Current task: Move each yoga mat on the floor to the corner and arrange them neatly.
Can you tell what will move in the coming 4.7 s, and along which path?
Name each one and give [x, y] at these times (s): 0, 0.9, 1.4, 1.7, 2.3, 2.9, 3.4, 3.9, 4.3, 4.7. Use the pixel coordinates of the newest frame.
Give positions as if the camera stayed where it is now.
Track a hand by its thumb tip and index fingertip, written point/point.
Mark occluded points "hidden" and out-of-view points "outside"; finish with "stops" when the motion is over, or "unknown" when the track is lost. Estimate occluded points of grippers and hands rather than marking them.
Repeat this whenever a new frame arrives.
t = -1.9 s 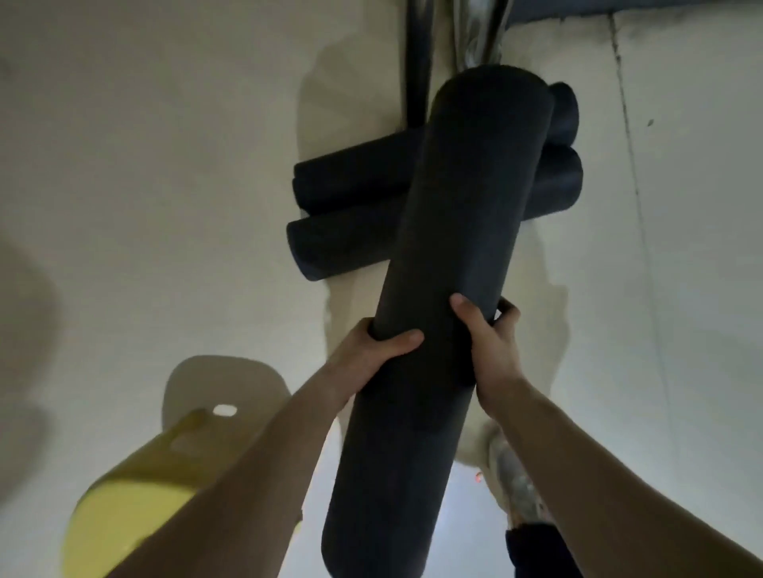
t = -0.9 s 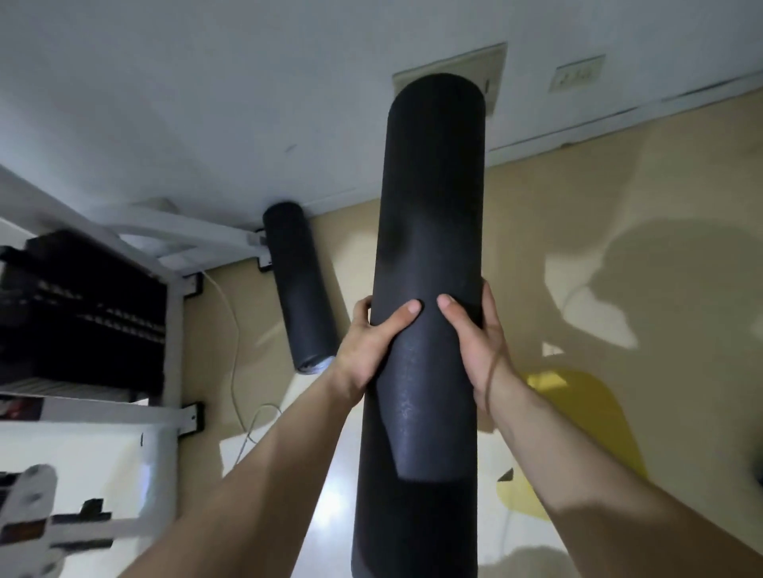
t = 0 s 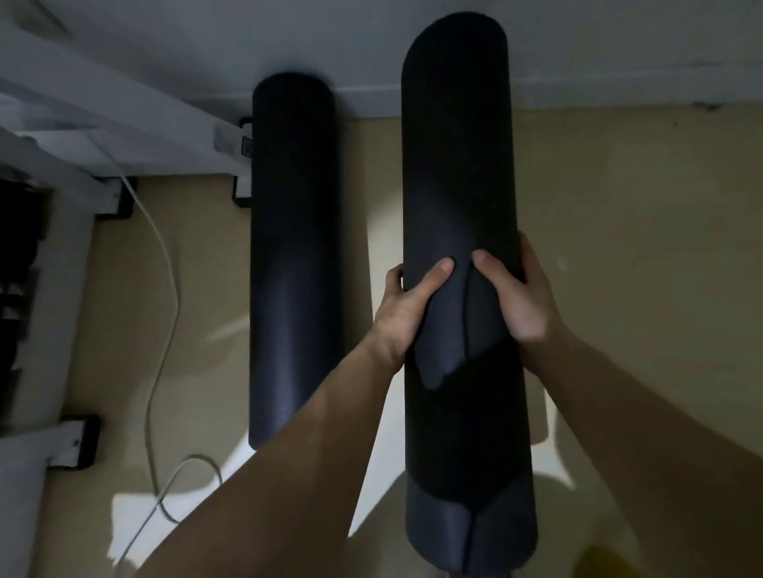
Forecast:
rolled black yoga mat: [463, 292] [384, 260] [373, 255] stops
left hand: [454, 266]/[424, 268] [350, 266]/[345, 247] [388, 378]/[376, 360] outside unknown
right hand: [473, 253]/[487, 230] [376, 237]/[408, 230] [489, 354]/[515, 311] outside unknown

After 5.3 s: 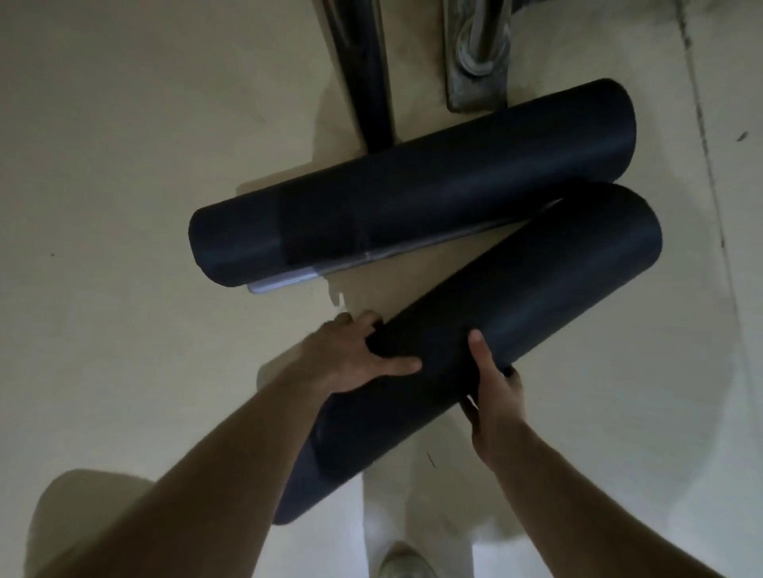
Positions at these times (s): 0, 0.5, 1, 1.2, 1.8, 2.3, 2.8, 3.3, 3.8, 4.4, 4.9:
rolled black yoga mat: [451, 342] [413, 450] hidden hidden outside outside outside outside stops
left hand: [423, 365]/[384, 323] [413, 552]/[362, 453] unknown
right hand: [463, 330]/[482, 348] [408, 457]/[462, 416] unknown

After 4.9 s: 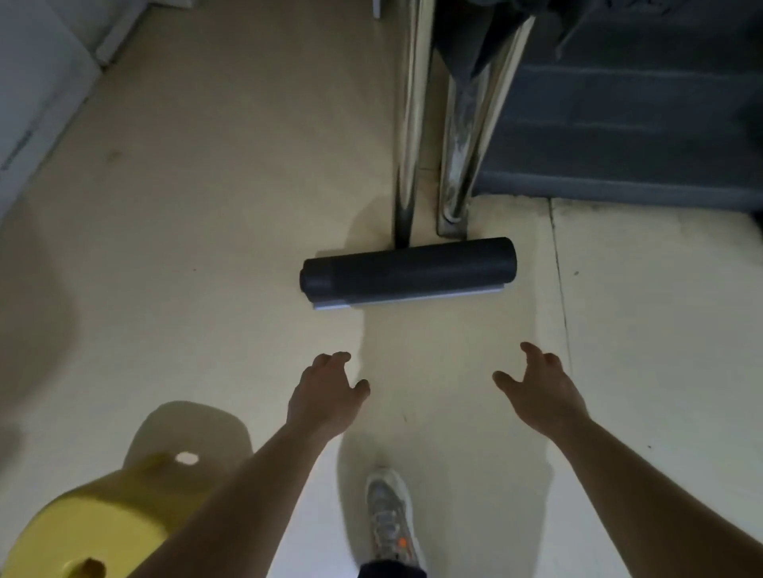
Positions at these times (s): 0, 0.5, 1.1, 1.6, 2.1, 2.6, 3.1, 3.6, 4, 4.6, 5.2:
rolled black yoga mat: [409, 272] [409, 272] [412, 272] [416, 271] [418, 325] [341, 408] outside outside outside outside outside
left hand: [363, 378]/[346, 350] [356, 281]/[316, 278] [330, 265]/[308, 275] [379, 256]/[364, 244] [420, 323]/[394, 313] [343, 405]/[310, 397] outside outside outside outside outside
right hand: [496, 372]/[527, 342] [477, 291]/[505, 279] [484, 254]/[520, 259] [442, 262]/[455, 285] [413, 307]/[434, 321] [332, 387]/[355, 373] outside outside outside outside outside

